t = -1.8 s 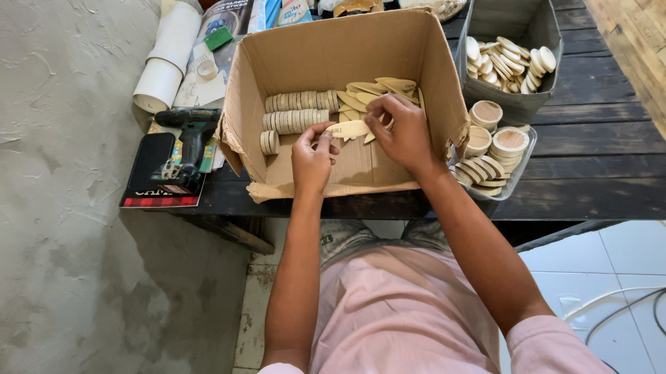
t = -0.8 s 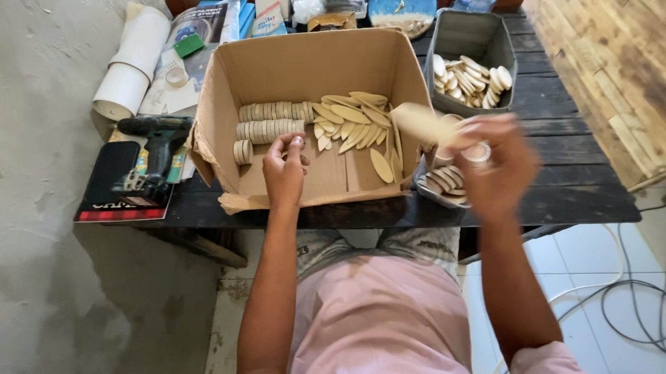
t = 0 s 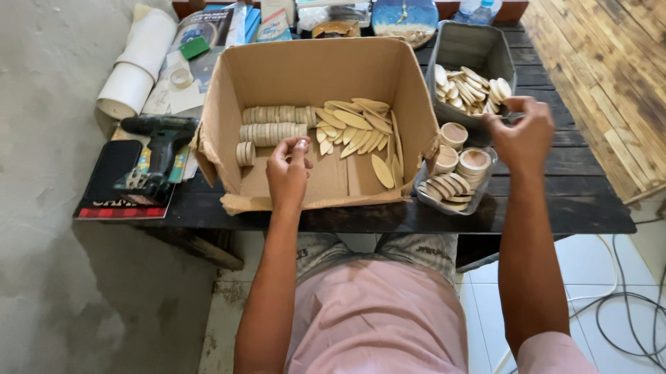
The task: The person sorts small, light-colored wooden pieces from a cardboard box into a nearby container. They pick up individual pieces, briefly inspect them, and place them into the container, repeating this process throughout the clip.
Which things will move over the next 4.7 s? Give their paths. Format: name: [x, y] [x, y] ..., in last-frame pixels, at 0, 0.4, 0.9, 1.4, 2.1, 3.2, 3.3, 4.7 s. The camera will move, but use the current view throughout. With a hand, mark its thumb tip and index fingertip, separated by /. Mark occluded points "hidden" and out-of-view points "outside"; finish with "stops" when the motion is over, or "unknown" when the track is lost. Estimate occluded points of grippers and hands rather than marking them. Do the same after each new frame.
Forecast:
oval wooden piece: hidden hidden hidden [322, 142] [334, 142] [327, 155] [326, 155] [333, 159]
left hand: [300, 142]/[311, 144] [299, 143]/[310, 144] [300, 143]/[306, 142] [303, 154]/[296, 127] [313, 153]/[314, 137] [315, 159]/[321, 133] [314, 159]/[322, 132] [320, 155]/[331, 140]
right hand: [485, 114]/[506, 105] [416, 117]/[426, 108] [323, 170]/[328, 156] [342, 136]/[338, 128] [358, 144]/[352, 133] [334, 174]/[329, 168] [333, 174]/[329, 169] [338, 175]/[348, 176]

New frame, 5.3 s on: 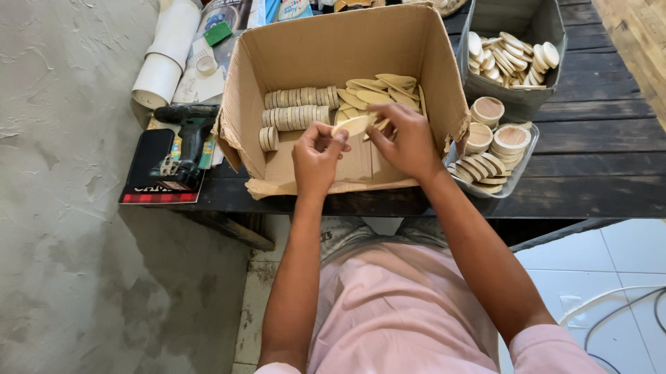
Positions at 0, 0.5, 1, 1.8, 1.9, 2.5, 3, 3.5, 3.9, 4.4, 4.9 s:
oval wooden piece: [353, 127] [364, 139] [352, 121] [351, 127] [347, 129] [465, 71] [527, 76] [536, 86] [525, 73] [522, 79] [519, 87]
left hand: [346, 133]/[341, 135] [381, 153]/[360, 147] [353, 133]/[339, 102] [353, 132]/[338, 101] [346, 138]/[330, 103] [341, 130]/[333, 113] [339, 129]/[336, 117] [338, 130]/[338, 120] [338, 130]/[341, 122] [334, 128]/[337, 121] [319, 129]/[322, 122]
right hand: [369, 128]/[367, 108] [369, 137]/[356, 117] [360, 145]/[361, 152] [363, 145]/[368, 157] [363, 149]/[361, 143] [517, 71]/[513, 88] [528, 82]/[533, 72] [546, 82]/[548, 76] [545, 66]/[548, 58] [522, 54]/[515, 46] [355, 117]/[354, 85]

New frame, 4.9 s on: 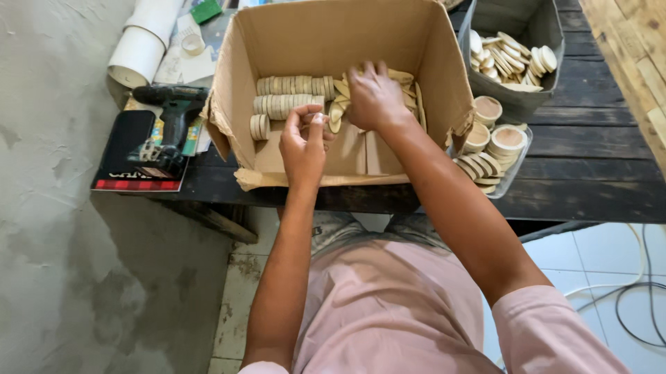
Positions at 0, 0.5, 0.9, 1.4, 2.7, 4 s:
oval wooden piece: hidden [349, 109] [351, 119] [356, 115] [350, 134] [371, 119]
left hand: [317, 118]/[321, 111] [317, 119]/[315, 105] [332, 128]/[338, 111] [333, 130]/[340, 120] [334, 132]/[346, 105] [363, 141]/[355, 124]
right hand: [352, 108]/[353, 74] [357, 110]/[352, 100] [363, 117]/[350, 106] [378, 111]/[375, 101] [348, 161]/[361, 146] [390, 103]/[384, 95]

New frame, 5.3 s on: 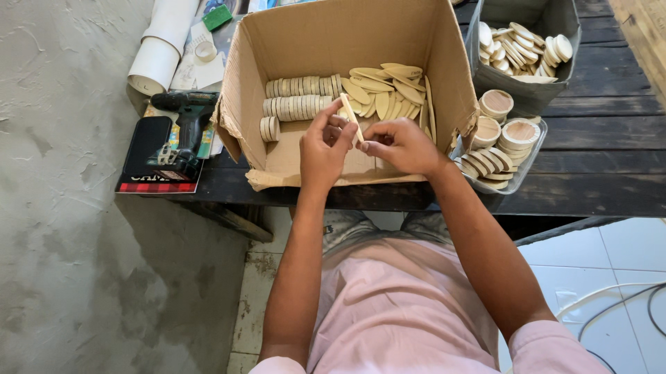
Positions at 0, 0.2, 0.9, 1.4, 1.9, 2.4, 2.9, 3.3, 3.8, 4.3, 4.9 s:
oval wooden piece: [352, 118] [353, 120] [358, 122] [352, 117] [360, 116] [497, 58] [530, 73] [532, 79] stops
left hand: [354, 124]/[342, 100] [351, 119]/[341, 95] [352, 129]/[349, 105] [329, 123]/[333, 112] [329, 123]/[330, 104] [319, 119]/[326, 107] [319, 119]/[325, 109] [319, 119]/[326, 110] [321, 120]/[324, 110] [322, 121]/[325, 112] [334, 127]/[327, 103]
right hand: [363, 147]/[359, 147] [363, 148]/[364, 158] [365, 135]/[367, 155] [373, 118]/[373, 111] [376, 119]/[376, 106] [537, 65]/[544, 59] [547, 74]/[545, 64] [548, 53]/[544, 52] [349, 130]/[345, 109] [382, 123]/[380, 123] [386, 108]/[367, 103]

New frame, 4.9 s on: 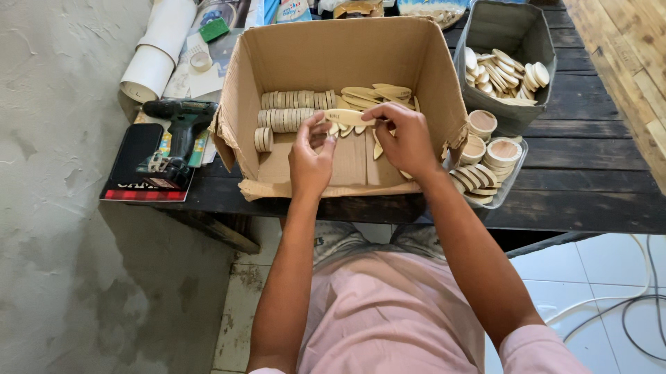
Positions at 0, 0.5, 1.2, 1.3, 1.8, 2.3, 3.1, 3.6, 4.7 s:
oval wooden piece: [349, 117] [357, 128] [353, 147] [353, 147] [356, 148] [357, 148] [356, 141] [360, 135] [340, 133]
left hand: [330, 140]/[324, 117] [333, 139]/[330, 135] [341, 139]/[343, 131] [341, 140]/[345, 130] [344, 142]/[348, 130] [343, 149]/[356, 134] [338, 152]/[352, 124] [355, 149]/[350, 129] [328, 130]/[328, 125]
right hand: [380, 123]/[363, 118] [384, 128]/[374, 120] [351, 174]/[357, 156] [351, 174]/[357, 155] [350, 173]/[364, 154] [352, 168]/[369, 156] [359, 149]/[370, 155] [379, 122]/[373, 133] [363, 138]/[355, 141]

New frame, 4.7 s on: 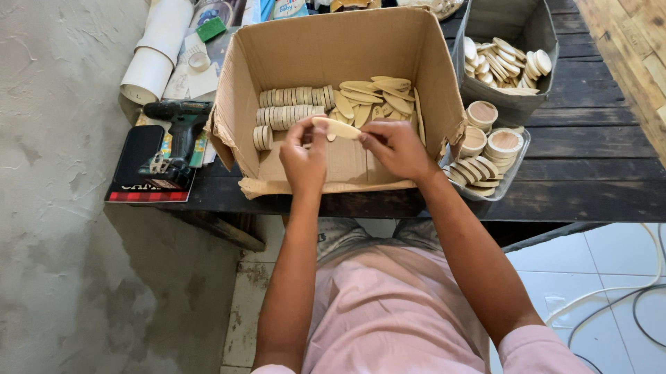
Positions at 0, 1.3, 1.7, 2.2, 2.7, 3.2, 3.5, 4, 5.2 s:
oval wooden piece: [337, 129] [353, 136] [540, 39] [509, 87] stops
left hand: [325, 126]/[325, 121] [316, 122]/[325, 126] [316, 123]/[326, 134] [319, 125]/[329, 135] [317, 126]/[327, 129] [324, 126]/[333, 134] [326, 128]/[333, 133] [328, 126]/[334, 132] [320, 135]/[326, 117]
right hand: [361, 133]/[353, 136] [374, 141]/[365, 140] [585, 45]/[586, 29] [535, 87]/[521, 82] [433, 104]/[410, 103] [377, 140]/[380, 137] [374, 140]/[375, 138] [372, 143]/[376, 137] [357, 132]/[351, 119]

